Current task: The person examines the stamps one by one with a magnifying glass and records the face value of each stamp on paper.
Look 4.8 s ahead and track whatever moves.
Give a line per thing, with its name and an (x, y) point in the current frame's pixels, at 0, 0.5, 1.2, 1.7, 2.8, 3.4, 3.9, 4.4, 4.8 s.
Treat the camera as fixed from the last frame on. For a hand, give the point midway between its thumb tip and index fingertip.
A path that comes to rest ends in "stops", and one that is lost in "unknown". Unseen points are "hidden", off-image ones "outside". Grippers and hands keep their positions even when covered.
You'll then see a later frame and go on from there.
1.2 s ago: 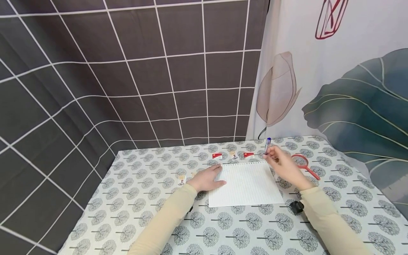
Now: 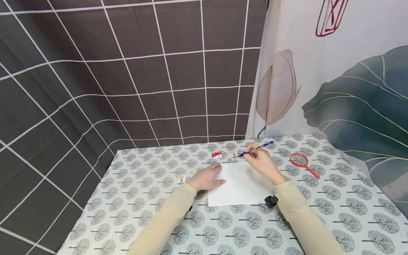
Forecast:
blue ballpoint pen: (256, 149) (247, 158) stops
right hand: (248, 155) (242, 163) stops

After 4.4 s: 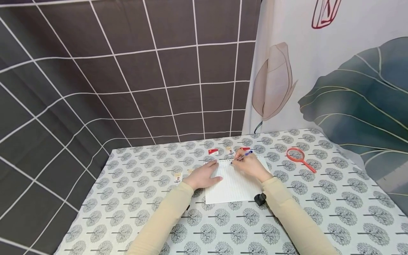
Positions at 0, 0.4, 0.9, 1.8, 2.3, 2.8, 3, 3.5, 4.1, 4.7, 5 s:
blue ballpoint pen: (242, 157) (242, 157) (243, 157) (244, 156) (244, 157) (245, 156) (245, 157) (244, 157) (247, 156) (250, 151) (251, 151)
right hand: (237, 163) (238, 163) (238, 162) (240, 162) (240, 162) (240, 162) (240, 162) (240, 162) (243, 160) (243, 155) (242, 153)

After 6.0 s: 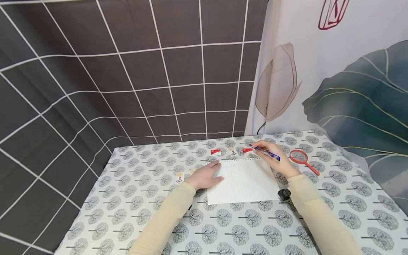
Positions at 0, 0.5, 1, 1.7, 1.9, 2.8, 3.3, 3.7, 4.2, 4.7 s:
blue ballpoint pen: (265, 152) (276, 156) (282, 160) (285, 167) (287, 169) (288, 177) (286, 182) stops
right hand: (257, 150) (270, 150) (275, 153) (281, 161) (282, 163) (282, 171) stops

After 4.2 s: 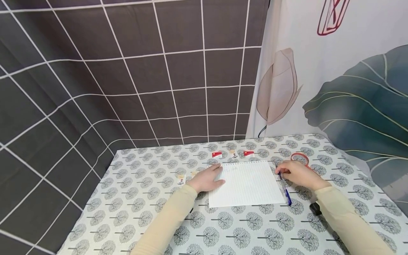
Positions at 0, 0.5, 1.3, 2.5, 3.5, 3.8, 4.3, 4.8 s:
red magnifying glass: (304, 161) (304, 161) (304, 161) (304, 164) (299, 162) (289, 157) (269, 151) (252, 152)
right hand: (282, 176) (282, 174) (302, 164) (314, 173) (309, 171) (300, 166) (278, 158) (262, 157)

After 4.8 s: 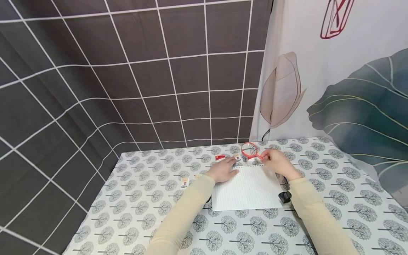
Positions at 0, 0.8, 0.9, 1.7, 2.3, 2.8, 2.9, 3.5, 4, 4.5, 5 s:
red magnifying glass: (256, 155) (248, 161) (249, 161) (247, 164) (247, 165) (248, 165) (248, 165) (247, 165) (249, 163) (260, 157) (273, 152)
right hand: (265, 160) (258, 166) (258, 167) (257, 170) (257, 171) (257, 172) (257, 172) (257, 172) (259, 169) (268, 163) (281, 159)

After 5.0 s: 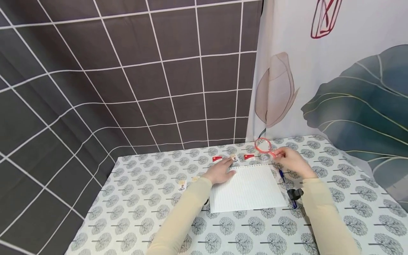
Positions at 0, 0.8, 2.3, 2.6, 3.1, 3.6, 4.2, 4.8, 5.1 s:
red magnifying glass: (269, 151) (287, 146) hidden (296, 166) stops
right hand: (277, 158) (295, 155) unknown

